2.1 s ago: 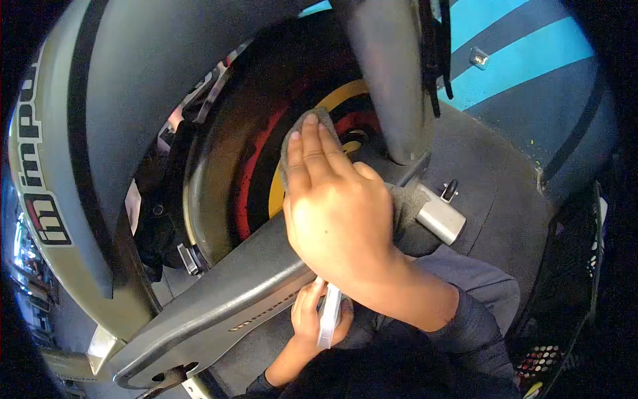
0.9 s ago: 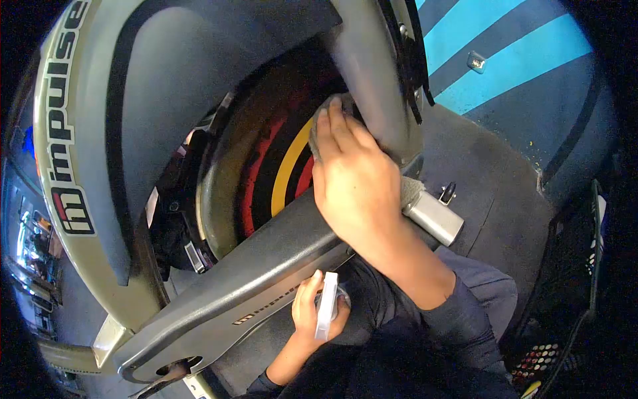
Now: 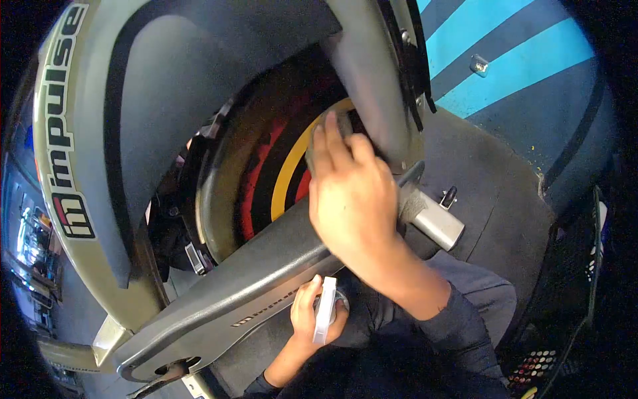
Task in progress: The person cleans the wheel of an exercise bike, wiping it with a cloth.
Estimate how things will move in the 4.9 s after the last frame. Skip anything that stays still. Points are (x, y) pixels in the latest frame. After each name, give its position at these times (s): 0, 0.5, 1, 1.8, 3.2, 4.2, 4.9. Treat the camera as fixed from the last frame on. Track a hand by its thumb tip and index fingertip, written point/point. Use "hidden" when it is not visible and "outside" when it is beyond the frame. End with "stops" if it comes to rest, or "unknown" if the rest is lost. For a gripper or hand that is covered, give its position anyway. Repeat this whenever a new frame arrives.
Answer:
grey cleaning cloth: (327, 138) (312, 144) (302, 160) (330, 131) (337, 129) (299, 148) (282, 155)
clear spray bottle with white trigger: (328, 308) (329, 309) (325, 317) (329, 308) (329, 307) (322, 318) (320, 329)
right hand: (323, 176)/(326, 130) (307, 194)/(308, 148) (297, 208)/(289, 163) (324, 166)/(329, 119) (329, 166)/(331, 124) (277, 195)/(300, 135) (264, 218)/(271, 153)

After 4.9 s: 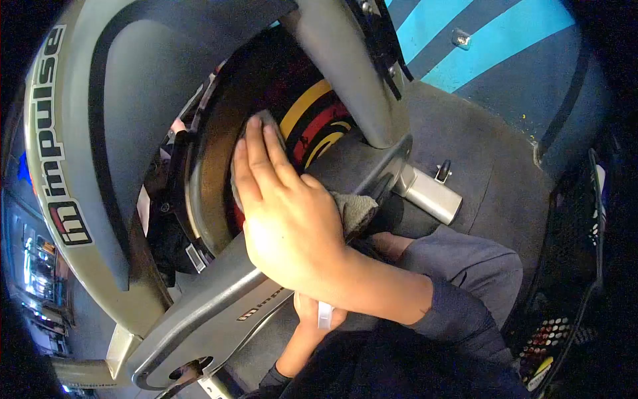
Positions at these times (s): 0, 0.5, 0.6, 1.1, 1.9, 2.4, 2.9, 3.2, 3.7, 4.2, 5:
grey cleaning cloth: (264, 140) (284, 116) (260, 145) (298, 97) (316, 111) (313, 109) (312, 109) (294, 144) (307, 129) (302, 137) (298, 142)
clear spray bottle with white trigger: (325, 313) (328, 294) (326, 315) (330, 292) (330, 292) (329, 292) (328, 293) (327, 299) (328, 291) (330, 290) (328, 301)
right hand: (254, 205)/(253, 139) (267, 160)/(281, 100) (251, 204)/(252, 146) (286, 135)/(295, 88) (306, 148)/(325, 97) (310, 132)/(328, 80) (310, 141)/(324, 88) (278, 181)/(293, 122) (302, 156)/(324, 114) (285, 156)/(320, 115) (259, 184)/(301, 127)

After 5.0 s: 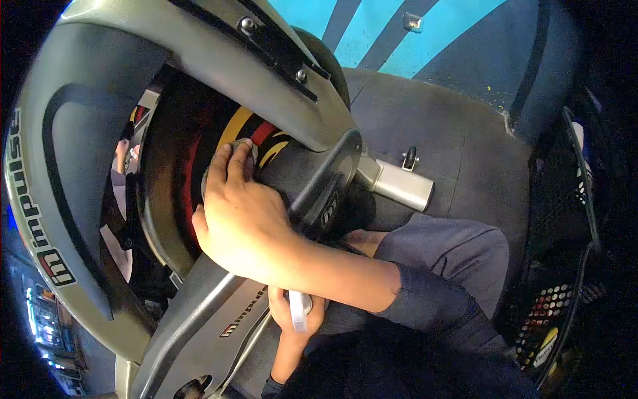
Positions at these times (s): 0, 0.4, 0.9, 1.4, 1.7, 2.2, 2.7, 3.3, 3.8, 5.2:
grey cleaning cloth: (234, 162) (243, 224) (252, 231) (389, 228) (237, 183) (202, 164) (213, 131) (224, 123) (448, 222) (437, 224)
clear spray bottle with white trigger: (299, 308) (301, 295) (299, 307) (305, 294) (296, 301) (306, 318) (298, 302) (297, 304) (300, 300) (316, 305)
black flywheel with red and yellow rings: (201, 160) (201, 160) (201, 160) (201, 160) (201, 160) (201, 160) (201, 160) (210, 173) stops
left hand: (323, 286)/(282, 269) (307, 287)/(276, 267) (310, 287)/(277, 268) (313, 288)/(280, 267) (308, 289)/(275, 271) (322, 298)/(296, 284) (309, 291)/(275, 274) (308, 294)/(274, 276) (310, 290)/(278, 271) (322, 283)/(244, 257)
right hand: (206, 207)/(235, 146) (220, 162)/(257, 119) (250, 233)/(243, 157) (395, 229)/(390, 191) (270, 222)/(240, 162) (203, 218)/(190, 175) (213, 171)/(207, 122) (233, 155)/(224, 106) (458, 212)/(440, 189) (449, 201)/(434, 198)

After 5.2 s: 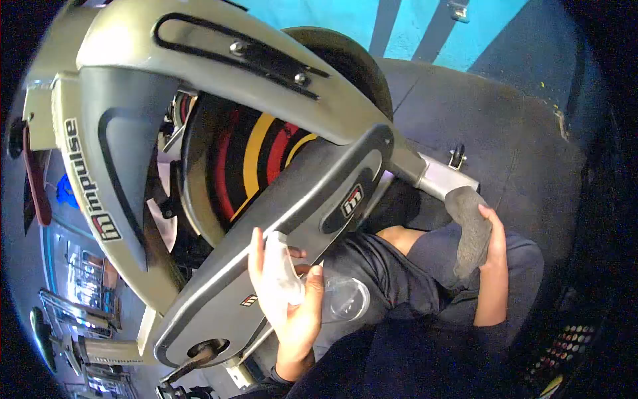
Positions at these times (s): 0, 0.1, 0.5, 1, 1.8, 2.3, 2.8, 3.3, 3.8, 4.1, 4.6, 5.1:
grey cleaning cloth: (470, 229) (467, 231) (463, 230) (460, 232) (453, 223) (243, 136) (247, 165) (265, 142) (257, 148) (263, 140) (262, 150) (249, 172)
clear spray bottle with white trigger: (311, 286) (300, 288) (295, 287) (287, 284) (315, 273) (317, 278) (311, 306) (326, 286) (317, 292) (317, 282) (317, 289) (314, 301)
left hand: (321, 267)/(257, 234) (306, 266)/(235, 237) (311, 272)/(249, 241) (301, 271)/(232, 239) (328, 268)/(296, 241) (333, 270)/(304, 247) (336, 271)/(308, 248) (341, 276)/(316, 256) (338, 275)/(310, 253) (335, 273)/(307, 252) (342, 274)/(312, 255) (340, 272)/(312, 251)
right hand: (483, 206)/(470, 200) (479, 207)/(467, 199) (474, 208)/(463, 198) (470, 210)/(458, 199) (467, 208)/(458, 189) (260, 164)/(241, 134) (245, 202)/(242, 165) (266, 173)/(266, 140) (256, 183)/(255, 149) (267, 172)/(260, 134) (264, 183)/(258, 148) (246, 210)/(244, 178)

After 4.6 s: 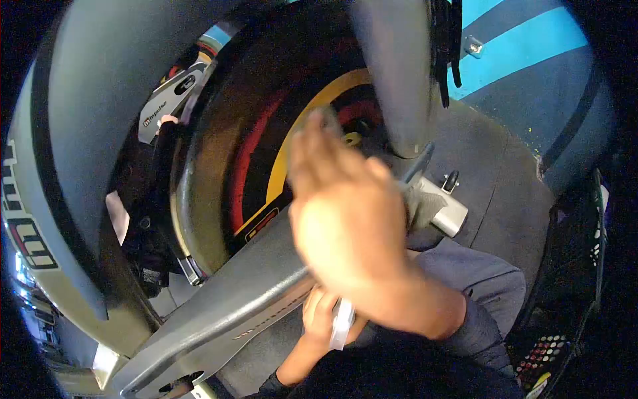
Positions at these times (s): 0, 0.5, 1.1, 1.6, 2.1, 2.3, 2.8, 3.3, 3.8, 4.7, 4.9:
grey cleaning cloth: (317, 140) (296, 169) (299, 159) (322, 136) (322, 137) (324, 133) (335, 126) (326, 138) (321, 138) (333, 134) (319, 145)
clear spray bottle with white trigger: (343, 322) (340, 336) (343, 320) (348, 313) (345, 320) (346, 312) (346, 314) (342, 326) (343, 323) (347, 313) (342, 324)
right hand: (307, 189)/(311, 136) (285, 229)/(283, 178) (312, 210)/(287, 165) (330, 187)/(317, 135) (321, 191)/(316, 141) (325, 184)/(317, 136) (333, 155)/(338, 115) (313, 181)/(317, 132) (310, 180)/(313, 138) (327, 165)/(332, 125) (316, 183)/(318, 139)

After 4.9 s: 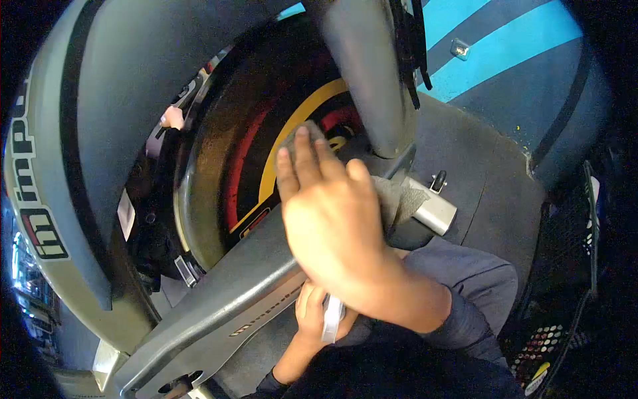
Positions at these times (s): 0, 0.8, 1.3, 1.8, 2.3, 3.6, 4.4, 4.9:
grey cleaning cloth: (304, 148) (303, 150) (302, 151) (301, 148) (292, 158) (299, 152) (293, 169) (308, 154)
clear spray bottle with white trigger: (333, 317) (336, 308) stops
right hand: (302, 181)/(303, 142) (306, 179)/(300, 144) (312, 169)/(309, 137) (308, 161)/(307, 135) (299, 179)/(290, 144) (312, 165)/(289, 148) (301, 181)/(282, 163) (319, 168)/(292, 149)

